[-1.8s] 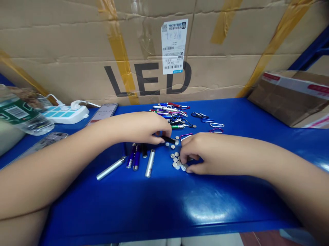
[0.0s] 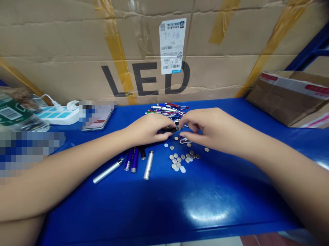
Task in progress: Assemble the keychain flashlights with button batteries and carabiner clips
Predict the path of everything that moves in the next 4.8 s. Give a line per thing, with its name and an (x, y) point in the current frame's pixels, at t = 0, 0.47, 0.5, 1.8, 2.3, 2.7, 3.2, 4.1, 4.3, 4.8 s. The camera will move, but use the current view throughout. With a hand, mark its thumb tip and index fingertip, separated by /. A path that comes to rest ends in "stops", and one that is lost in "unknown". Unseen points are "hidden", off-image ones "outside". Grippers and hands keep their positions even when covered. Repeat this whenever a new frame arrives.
black flashlight body: (169, 128) (164, 133) (164, 133) (166, 119) (166, 123) (168, 124) (170, 126) (167, 124) (167, 124) (166, 120)
left hand: (170, 133)/(173, 131) (157, 131)/(164, 131) (157, 132)/(163, 131) (168, 122)/(164, 123) (171, 125)/(167, 128) (174, 130)/(168, 131) (173, 135)/(169, 131) (170, 128)/(171, 126) (169, 127)/(172, 125) (168, 125)/(169, 121)
right hand: (185, 133)/(184, 132) (185, 132)/(182, 129) (184, 133)/(181, 130) (176, 131)/(173, 133) (175, 130)/(172, 132) (184, 130)/(181, 131) (182, 123)/(182, 123) (181, 124)/(178, 122) (179, 128)/(174, 127) (178, 131)/(176, 130)

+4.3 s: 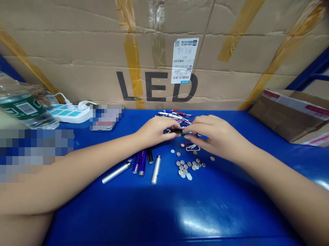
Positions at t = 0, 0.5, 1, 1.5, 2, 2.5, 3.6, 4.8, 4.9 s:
button battery: (172, 151) (172, 151) (173, 151) (174, 149) (179, 140) (186, 130) (184, 127) hidden hidden
right hand: (189, 135)/(183, 134) (188, 138)/(185, 137) (176, 150)/(174, 153) (176, 149)/(174, 150) (178, 148)/(178, 154) (189, 129)/(189, 132) (198, 129)/(189, 125) (187, 133)/(184, 130) (188, 132)/(185, 129)

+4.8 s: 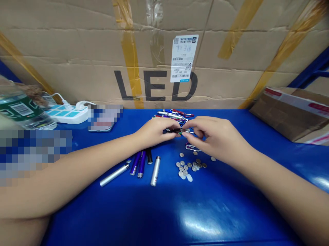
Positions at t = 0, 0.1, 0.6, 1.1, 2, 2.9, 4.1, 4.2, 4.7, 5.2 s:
black flashlight body: (174, 131) (174, 131) (175, 129) (175, 130) (175, 130) (174, 131) (172, 114) (170, 111) (169, 111) (170, 114)
button battery: (181, 154) (181, 154) (181, 154) (181, 154) (180, 150) (182, 131) hidden hidden hidden hidden
left hand: (176, 134)/(178, 133) (177, 134)/(178, 133) (177, 135)/(178, 132) (178, 135)/(178, 133) (176, 135)/(178, 133) (177, 136)/(178, 134) (175, 118)/(178, 114) (173, 115)/(176, 110) (172, 115)/(175, 110) (174, 118)/(177, 113)
right hand: (187, 133)/(184, 130) (188, 132)/(184, 129) (190, 135)/(189, 135) (186, 155)/(186, 160) (184, 151)/(182, 153) (190, 136)/(183, 131) (195, 134)/(191, 135) (185, 139)/(182, 140) (167, 149)/(159, 145) (175, 148)/(171, 149)

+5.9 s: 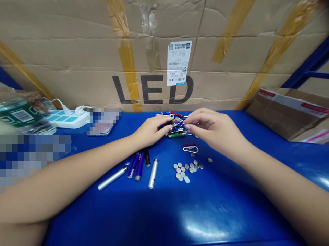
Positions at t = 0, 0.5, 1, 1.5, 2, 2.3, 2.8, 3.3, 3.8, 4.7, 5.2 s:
black flashlight body: (168, 124) (171, 128) (173, 127) (175, 122) (175, 123) (175, 124) (175, 127) hidden hidden (175, 120) (179, 117)
silver flashlight cap: (184, 125) (183, 127) (182, 126) (182, 124) (182, 123) (182, 124) (183, 127) (183, 132) (184, 136) (188, 120) (192, 118)
left hand: (172, 126)/(177, 121) (174, 131)/(183, 125) (178, 130)/(182, 131) (177, 123)/(177, 123) (179, 126)/(180, 130) (178, 127)/(178, 129) (179, 130)/(176, 130) (183, 134)/(175, 148) (185, 141)/(172, 143) (160, 128)/(165, 131) (166, 136)/(167, 138)
right hand: (188, 125)/(184, 124) (188, 127)/(184, 124) (192, 126)/(185, 125) (185, 127)/(187, 122) (191, 125)/(188, 127) (190, 125)/(190, 128) (188, 126)/(196, 139) (182, 138)/(187, 145) (188, 138)/(194, 148) (192, 118)/(197, 132) (197, 115)/(202, 129)

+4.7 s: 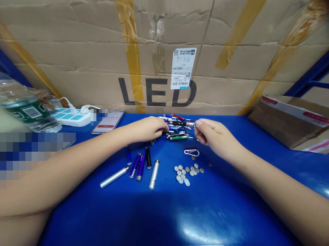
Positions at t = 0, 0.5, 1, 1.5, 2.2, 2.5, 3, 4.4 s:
black flashlight body: (178, 123) (182, 120) (187, 118) (186, 118) (183, 124) (182, 122) (179, 126) (178, 133)
silver flashlight cap: (190, 124) (194, 121) (198, 119) (197, 119) (191, 125) (191, 124) (189, 127) (184, 133)
left hand: (162, 130)/(167, 133) (168, 138)/(168, 140) (170, 150)/(171, 153) (176, 141)/(179, 141) (170, 133)/(170, 132) (171, 126)/(172, 124) (173, 129)/(175, 123) (177, 136)/(182, 131)
right hand: (195, 121)/(199, 136) (199, 119)/(204, 133) (204, 117)/(205, 130) (202, 117)/(204, 129) (195, 124)/(190, 134) (196, 122)/(192, 132) (194, 125)/(190, 134) (214, 127)/(213, 128)

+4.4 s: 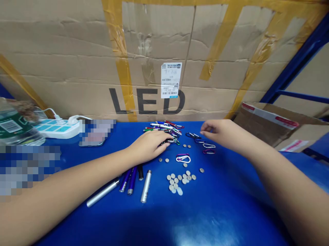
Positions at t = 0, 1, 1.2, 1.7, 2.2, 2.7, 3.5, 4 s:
black flashlight body: (170, 141) (167, 143) (166, 146) (165, 150) (163, 146) (164, 141) (169, 141) (169, 139)
silver flashlight cap: (175, 141) (170, 144) (169, 148) (167, 153) (165, 148) (167, 140) (175, 140) (173, 137)
dark carabiner clip: (202, 133) hidden hidden hidden hidden (175, 138) (178, 136) (176, 133)
left hand: (169, 144)/(173, 139) (167, 143)/(172, 144) (166, 142)/(172, 144) (168, 143)/(173, 143) (171, 143)/(173, 143) (172, 143)/(168, 142) (176, 144)/(174, 147) (176, 140)/(175, 146)
right hand: (203, 134)/(202, 135) (175, 145)/(175, 146) (173, 145)/(175, 151) (171, 148)/(178, 153) (176, 137)/(182, 152) (178, 134)/(185, 153) (180, 130)/(189, 147) (179, 131)/(186, 148)

